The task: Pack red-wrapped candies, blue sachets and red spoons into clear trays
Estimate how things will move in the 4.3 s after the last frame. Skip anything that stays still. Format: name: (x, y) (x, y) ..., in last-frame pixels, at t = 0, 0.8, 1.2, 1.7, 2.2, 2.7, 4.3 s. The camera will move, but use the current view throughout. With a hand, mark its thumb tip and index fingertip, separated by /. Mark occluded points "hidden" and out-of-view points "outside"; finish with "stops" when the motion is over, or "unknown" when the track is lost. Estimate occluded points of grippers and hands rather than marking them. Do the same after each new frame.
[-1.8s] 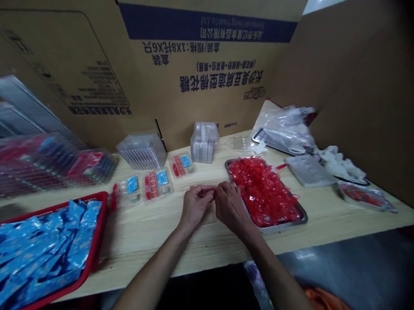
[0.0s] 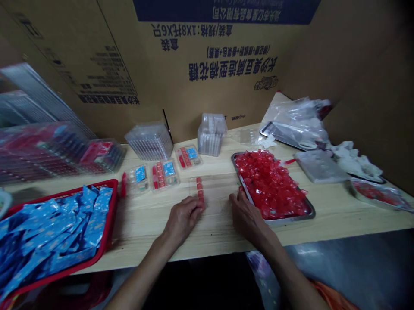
clear insert tray with red candies: (209, 195) (190, 208) (149, 247) (164, 198) (148, 226) (138, 246) (180, 153)
red-wrapped candy: (201, 203) (197, 219) (192, 209) (186, 196) (172, 221) (156, 242) hidden
clear tray with sachet and spoon: (136, 180) (136, 180) (136, 180) (136, 187) (159, 234) (164, 232) (184, 157)
filled clear candy tray: (164, 174) (164, 174) (164, 174) (164, 174) (164, 174) (164, 174) (186, 162)
filled clear candy tray: (188, 157) (188, 157) (188, 157) (188, 157) (188, 157) (188, 157) (189, 166)
left hand: (201, 208)/(206, 208) (212, 258)/(208, 224) (171, 254)/(178, 237) (155, 208)/(144, 197) (155, 277)/(159, 254) (150, 254)/(151, 233) (177, 164)/(175, 159)
right hand: (241, 209)/(231, 203) (217, 204)/(208, 195) (210, 224)/(188, 209) (197, 195)/(194, 196) (177, 205)/(186, 182) (175, 228)/(167, 210) (194, 161)/(191, 156)

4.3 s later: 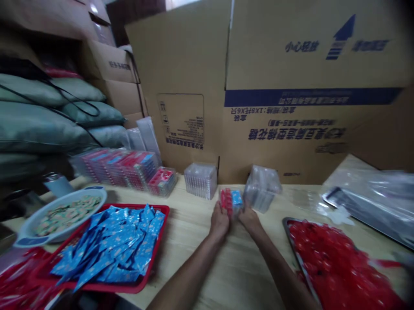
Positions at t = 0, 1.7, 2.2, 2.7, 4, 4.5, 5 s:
clear insert tray with red candies: (231, 198) (161, 170) stops
clear tray with sachet and spoon: (231, 201) (161, 173) (160, 170) stops
filled clear candy tray: (231, 206) (160, 178) hidden hidden hidden hidden hidden
filled clear candy tray: (232, 210) (160, 182) hidden hidden hidden hidden hidden
clear compartment tray: hidden hidden hidden hidden (273, 235) (233, 243) (204, 240)
clear compartment tray: hidden hidden hidden hidden (276, 237) (237, 242) (234, 216)
left hand: (224, 206)/(221, 200) (147, 182)/(155, 175) (147, 181)/(156, 171) (225, 195)/(228, 192) (230, 247)/(224, 254) (234, 243)/(233, 243) (200, 229)/(199, 231)
right hand: (241, 209)/(238, 202) (160, 176)/(165, 169) (183, 185)/(185, 171) unknown

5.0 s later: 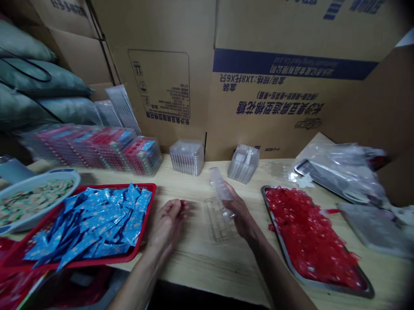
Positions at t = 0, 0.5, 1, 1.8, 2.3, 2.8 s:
clear compartment tray: (191, 211) (188, 216) (184, 220) stops
clear compartment tray: (221, 187) (196, 200) (210, 174) (217, 175) stops
blue sachet: hidden hidden hidden hidden (100, 214) (191, 205)
blue sachet: hidden hidden hidden hidden (134, 207) (216, 189)
left hand: (188, 200)/(187, 203) (192, 201)/(193, 206) (165, 215)/(168, 215) (159, 237)/(170, 221) (99, 217)/(110, 209) (188, 206)/(187, 193)
right hand: (221, 203)/(218, 181) (194, 220)/(197, 191) (206, 180)/(213, 168) (221, 213)/(219, 200) (129, 235)/(132, 235) (224, 192)/(218, 194)

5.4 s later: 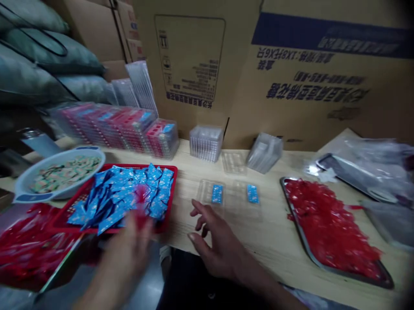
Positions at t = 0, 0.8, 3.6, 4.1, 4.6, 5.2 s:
red spoon: (139, 205) (203, 180) hidden hidden (214, 185) (214, 185)
red spoon: (142, 205) hidden hidden hidden (240, 198) (240, 198)
small green and white packet: hidden hidden hidden hidden (248, 182) (235, 181)
left hand: (157, 222)/(156, 215) (199, 193)/(197, 179) unknown
right hand: (194, 234)/(191, 202) (243, 195)/(245, 179) unknown

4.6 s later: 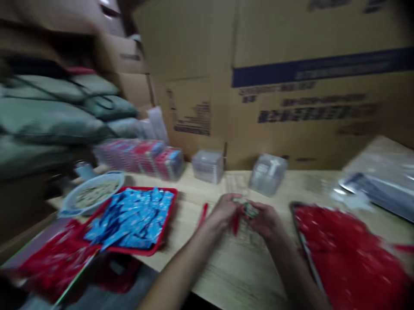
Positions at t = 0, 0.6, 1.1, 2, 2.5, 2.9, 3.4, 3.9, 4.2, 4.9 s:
small green and white packet: (246, 208) (233, 206) (234, 208) (232, 209) (225, 207) (227, 207) (226, 209) (218, 213) (222, 233) (223, 235)
left hand: (249, 200)/(247, 199) (239, 209)/(234, 200) (237, 211)/(234, 204) (230, 215)/(230, 207) (224, 208)/(224, 202) (220, 209)/(224, 201) (220, 209)/(221, 204) (218, 217)/(217, 210) (219, 234)/(226, 234) (220, 220)/(216, 216)
right hand: (242, 201)/(237, 200) (242, 208)/(243, 209) (234, 210)/(236, 208) (233, 211)/(236, 213) (234, 209)/(231, 201) (234, 210)/(225, 199) (233, 210)/(224, 203) (239, 209)/(230, 201) (241, 209)/(232, 204) (240, 212)/(234, 204)

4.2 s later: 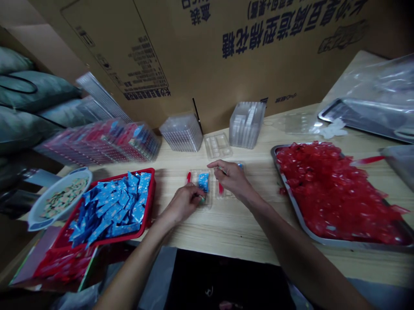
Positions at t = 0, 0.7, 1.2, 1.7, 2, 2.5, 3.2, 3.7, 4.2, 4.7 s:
small green and white packet: hidden hidden (199, 173) (200, 168) (199, 171) (202, 173) (205, 173) (241, 187) stops
left hand: (201, 200)/(207, 198) (196, 188)/(193, 185) (204, 178)/(203, 170) (201, 171)/(199, 163) (197, 175)/(197, 166) (202, 176)/(199, 166) (207, 175)/(204, 168) (240, 186)/(246, 188) (236, 185)/(243, 188) (232, 185)/(241, 186)
right hand: (216, 170)/(207, 168) (215, 174)/(209, 168) (214, 183)/(205, 169) (213, 181)/(205, 168) (207, 175)/(204, 168) (210, 175)/(204, 174) (241, 153)/(233, 147) (257, 159)/(250, 156) (253, 162)/(246, 161) (251, 166)/(243, 163)

